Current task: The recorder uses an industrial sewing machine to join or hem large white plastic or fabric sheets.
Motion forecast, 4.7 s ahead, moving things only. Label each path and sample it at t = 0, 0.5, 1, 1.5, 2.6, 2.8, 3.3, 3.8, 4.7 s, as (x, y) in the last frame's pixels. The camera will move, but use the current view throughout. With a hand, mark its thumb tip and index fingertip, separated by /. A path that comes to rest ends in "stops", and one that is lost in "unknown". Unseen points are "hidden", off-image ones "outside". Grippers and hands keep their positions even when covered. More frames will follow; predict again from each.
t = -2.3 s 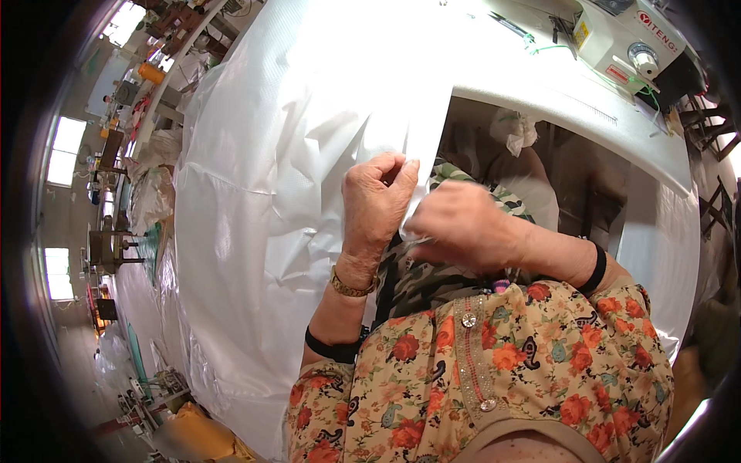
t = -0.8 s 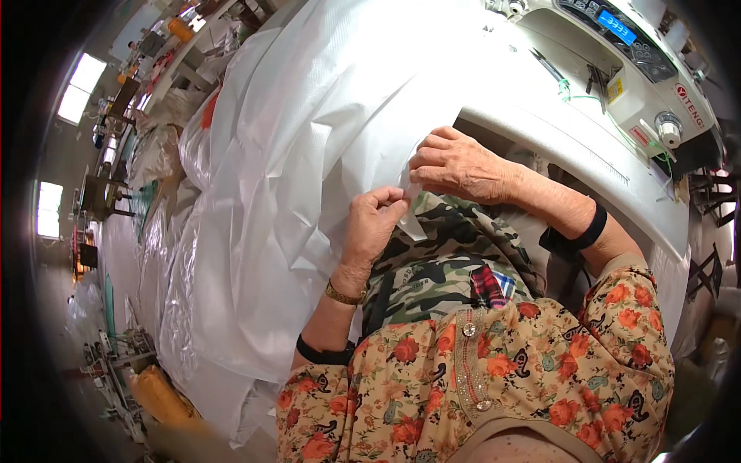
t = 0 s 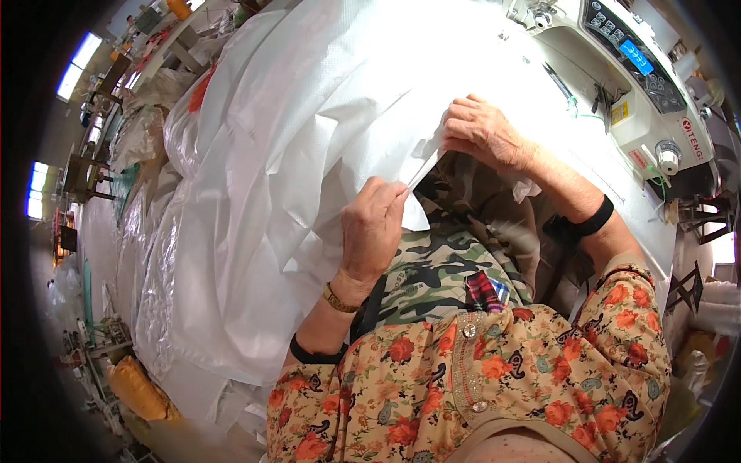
large white woven plastic sheet: (307, 162) (332, 118) (379, 74) (387, 50) (347, 41) (354, 52) (330, 79) (350, 76) (346, 82)
left hand: (403, 192)/(403, 185) (392, 216)/(395, 200) (424, 222)/(434, 218) (458, 150)/(445, 155) (485, 51)/(475, 55) (487, 94)/(475, 58) (352, 171)/(343, 162) (453, 179)/(442, 160) (420, 143)/(420, 142)
right hand: (444, 148)/(452, 137) (464, 115)/(473, 94) (476, 87)/(499, 74) (473, 86)/(496, 63) (509, 65)/(505, 53) (507, 59)/(503, 61) (487, 87)/(494, 74) (519, 66)/(519, 88) (511, 67)/(512, 91)

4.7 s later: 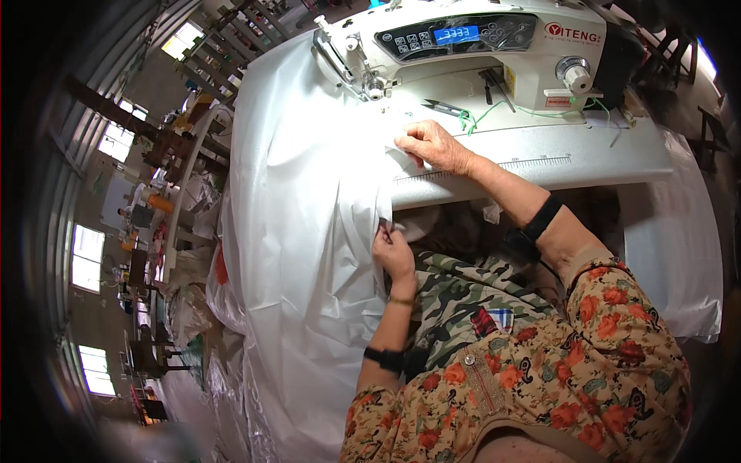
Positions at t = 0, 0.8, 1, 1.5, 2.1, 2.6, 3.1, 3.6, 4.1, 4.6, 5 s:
large white woven plastic sheet: (307, 231) (300, 222) (302, 230) (296, 230) (284, 217) (300, 231) (297, 232) stops
left hand: (389, 233)/(390, 232) (398, 177)/(390, 171) (392, 170)/(398, 176) (384, 156)/(390, 164) (377, 137)/(374, 141) (388, 195)/(388, 185) (389, 203)/(388, 189) (388, 206)/(384, 187) (386, 202)/(385, 185) (391, 205)/(389, 187) (392, 204)/(390, 188)
right hand: (395, 143)/(412, 157) (395, 153)/(399, 149) (398, 157)/(399, 152) (399, 171)/(392, 164) (342, 181)/(344, 177) (396, 175)/(393, 170) (394, 169)/(384, 163) (390, 172)/(386, 169) stops

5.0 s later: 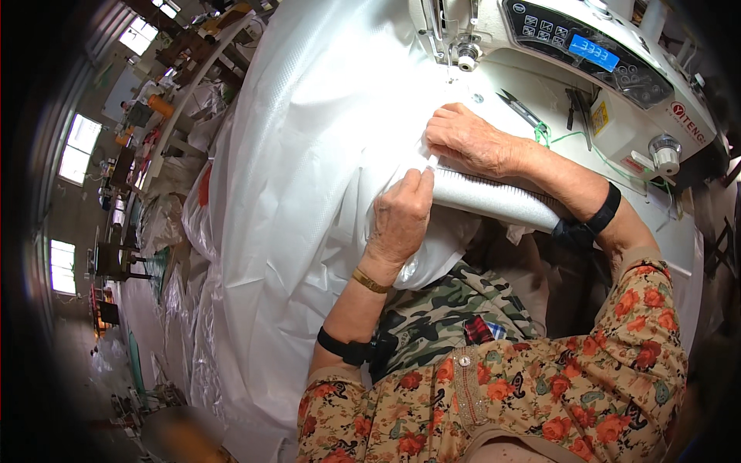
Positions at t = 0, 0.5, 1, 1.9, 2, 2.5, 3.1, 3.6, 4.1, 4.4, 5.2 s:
large white woven plastic sheet: (303, 194) (303, 196) (303, 197) (305, 196) (306, 196) (305, 196) (304, 190) (310, 179) stops
left hand: (426, 190)/(430, 172) (429, 190)/(431, 175) (428, 190)/(433, 164) (435, 190)/(434, 181) (435, 190)/(434, 180) (432, 191)/(434, 170) (433, 188)/(433, 175) (437, 170)/(432, 165) (436, 132)/(432, 137) (438, 134)/(433, 138) (433, 147)/(431, 146)
right hand: (436, 155)/(440, 151) (432, 157)/(436, 154) (432, 161)/(433, 151) (447, 124)/(447, 121) (446, 131)/(447, 129) (437, 144)/(444, 137) (438, 135)/(449, 111) (443, 133)/(454, 109) (451, 119)/(453, 108) stops

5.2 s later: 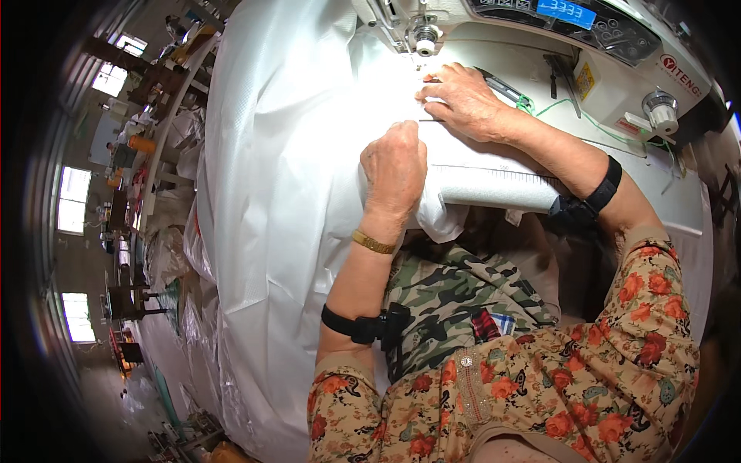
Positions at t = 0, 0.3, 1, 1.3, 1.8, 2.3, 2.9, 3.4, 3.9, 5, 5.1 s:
large white woven plastic sheet: (287, 197) (288, 186) (286, 178) (285, 178) (287, 185) (282, 195) (264, 198) (264, 193) (257, 213) (259, 339) (268, 340)
black thread snips: (501, 87) (501, 87) (501, 87) (501, 87) (501, 87) (501, 87) (476, 94) (422, 87) (459, 90) (467, 119) (467, 119)
left hand: (412, 140)/(410, 140) (412, 128)/(411, 129) (412, 104)/(410, 106) (413, 108)/(409, 111) (415, 123)/(412, 126) (399, 87)/(396, 91) (366, 103)/(366, 110) (377, 111)/(374, 112) (377, 109)/(373, 112) (369, 393)/(350, 390) (370, 394)/(352, 392)
right hand: (429, 105)/(424, 97) (428, 107)/(423, 96) (430, 64)/(434, 56) (430, 59)/(429, 53) (434, 58)/(435, 54) (437, 65)/(441, 60) (484, 104)/(491, 94) (424, 100)/(431, 86) (462, 107)/(469, 94) (363, 223)/(336, 187) (376, 241)/(346, 209)

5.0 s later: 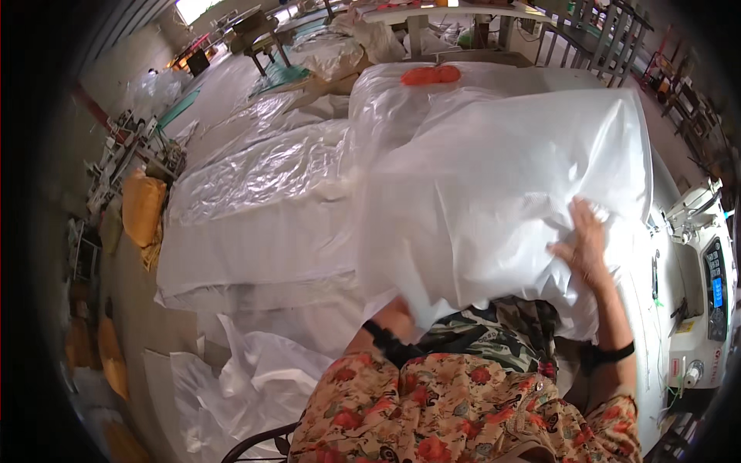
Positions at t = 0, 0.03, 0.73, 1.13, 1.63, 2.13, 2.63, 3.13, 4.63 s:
large white woven plastic sheet: (498, 203) (491, 211) (373, 257) (199, 395) (194, 437) hidden hidden hidden hidden
large white woven plastic sheet: hidden hidden hidden (483, 158) (483, 158) (483, 158) (483, 158) (482, 171) (509, 268)
left hand: (341, 314)/(329, 293) (339, 315)/(327, 295) (322, 271)/(313, 259) (313, 256)/(304, 250) (322, 193)/(312, 190) (435, 199)/(433, 177) (431, 196)/(430, 191) (414, 158)/(412, 159) (525, 344)/(519, 338)
right hand: (550, 241)/(564, 206) (541, 258)/(554, 222) (593, 203)/(593, 190) (602, 211)/(601, 201) (598, 207)/(596, 197) (613, 233)/(616, 219) (617, 239)/(618, 224) (617, 237)/(619, 222) (551, 332)/(542, 338)

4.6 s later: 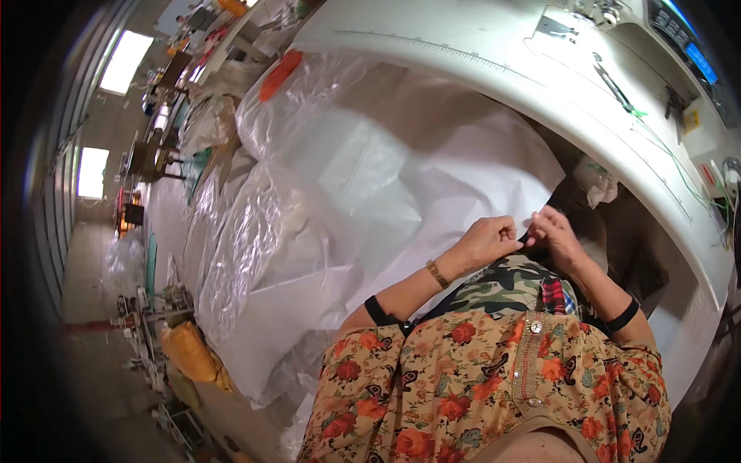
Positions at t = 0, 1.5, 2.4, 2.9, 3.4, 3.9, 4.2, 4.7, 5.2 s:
large white woven plastic sheet: (440, 191) (452, 197) (448, 195) (446, 195) (446, 195) (446, 195) (455, 195) (498, 200) (502, 202)
left hand: (516, 244)/(507, 242) (503, 241)/(497, 247) (506, 240)/(497, 239) (510, 238)/(504, 230) (512, 232)/(504, 230) (507, 230)/(504, 232) (505, 237)/(502, 234) (382, 206)/(382, 205) (309, 139)/(309, 129)
right hand: (533, 214)/(532, 224) (515, 232)/(518, 239) (516, 228)/(513, 236) (522, 221)/(516, 229) (519, 221)/(517, 230) (519, 222)/(516, 231) (524, 208)/(521, 209) (568, 176)/(558, 171) (630, 222)/(625, 220)

